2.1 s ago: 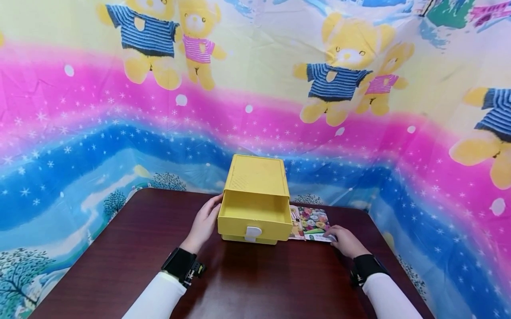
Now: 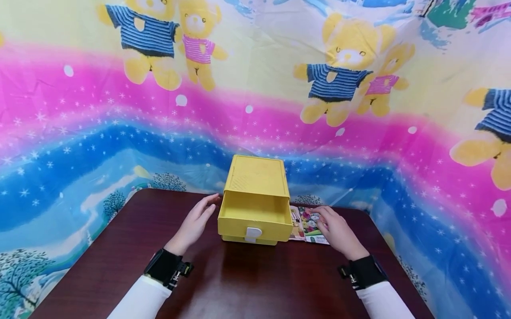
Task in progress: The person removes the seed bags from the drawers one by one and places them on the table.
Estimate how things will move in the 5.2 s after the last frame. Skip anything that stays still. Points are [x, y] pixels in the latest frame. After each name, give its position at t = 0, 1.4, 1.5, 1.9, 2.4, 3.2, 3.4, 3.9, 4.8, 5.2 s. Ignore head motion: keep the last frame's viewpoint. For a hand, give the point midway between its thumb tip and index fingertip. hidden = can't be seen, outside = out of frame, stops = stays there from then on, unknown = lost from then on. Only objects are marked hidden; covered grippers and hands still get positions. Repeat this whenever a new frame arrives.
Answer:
yellow plastic drawer with white handle: [255, 219] [255, 219] [256, 219] [255, 219] [255, 219] [257, 217] [257, 215] [257, 213] [257, 208] [257, 205]
left hand: [217, 200] [222, 211] [222, 211] [222, 212] [222, 212] [224, 211] [224, 210] [224, 207] [226, 197] [228, 194]
right hand: [313, 217] [289, 216] [289, 216] [288, 217] [289, 218] [289, 215] [289, 214] [289, 211] [289, 200] [288, 196]

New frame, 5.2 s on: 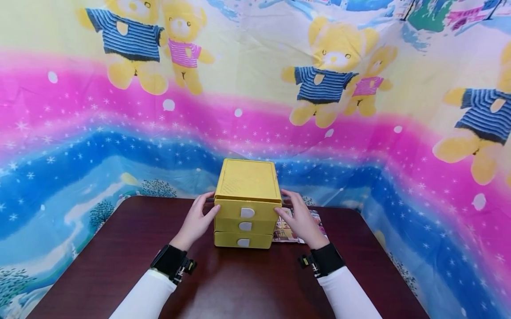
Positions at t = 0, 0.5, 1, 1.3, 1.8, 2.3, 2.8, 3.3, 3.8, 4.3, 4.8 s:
yellow plastic drawer with white handle: [246, 227] [246, 227] [246, 227] [246, 227] [246, 227] [246, 227] [246, 227] [242, 231] [244, 232] [245, 238] [246, 241]
right hand: [279, 199] [279, 197] [278, 197] [278, 198] [280, 206] [264, 226] [246, 228] [245, 229] [244, 233] [244, 246] [244, 256]

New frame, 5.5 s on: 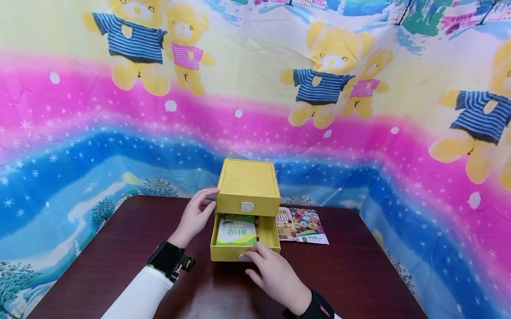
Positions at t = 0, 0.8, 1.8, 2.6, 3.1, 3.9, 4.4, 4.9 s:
right hand: [244, 265] [244, 272] [249, 271] [257, 243] [250, 251] [249, 252] [252, 252] [252, 245]

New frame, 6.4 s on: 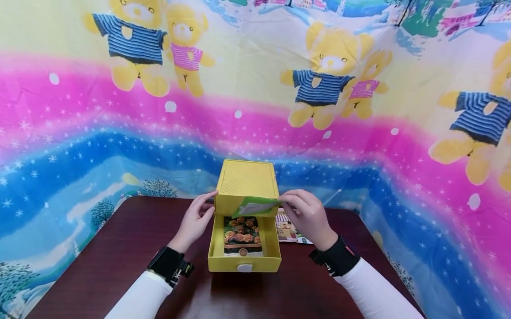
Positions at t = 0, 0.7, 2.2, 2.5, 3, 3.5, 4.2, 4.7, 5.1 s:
green and white seed packet: [255, 206] [283, 185] [338, 196] [345, 203] [346, 208] [345, 215] [344, 220] [342, 223] [339, 229]
right hand: [279, 202] [310, 184] [359, 192] [366, 199] [365, 204] [363, 210] [364, 219] [362, 231] [359, 240]

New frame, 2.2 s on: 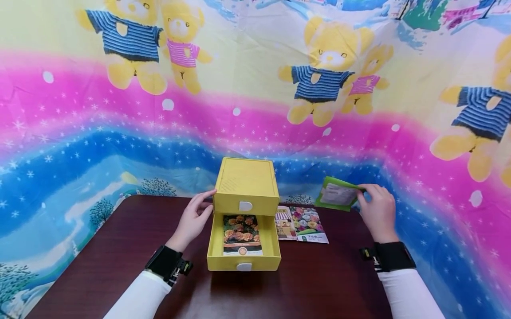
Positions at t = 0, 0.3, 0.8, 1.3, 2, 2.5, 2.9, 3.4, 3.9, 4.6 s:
green and white seed packet: [338, 194] [344, 201] [346, 206] [344, 213] [343, 218] [342, 221] [339, 227] [337, 228] [334, 224] [331, 223]
right hand: [359, 189] [366, 196] [365, 202] [363, 207] [364, 217] [363, 228] [359, 238] [356, 244] [348, 240] [343, 237]

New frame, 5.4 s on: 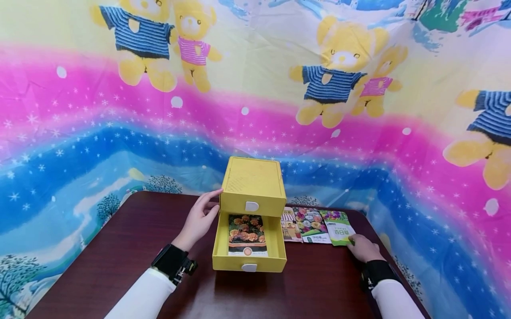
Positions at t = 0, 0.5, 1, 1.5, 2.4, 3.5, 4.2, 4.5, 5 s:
orange marigold seed packet: [247, 235] [247, 235] [247, 235] [247, 235] [248, 235] [243, 234] [248, 225] [254, 221] [278, 207]
right hand: [350, 241] [339, 218] [298, 223] [269, 245] [254, 251] [257, 246] [264, 227] [271, 222] [299, 208]

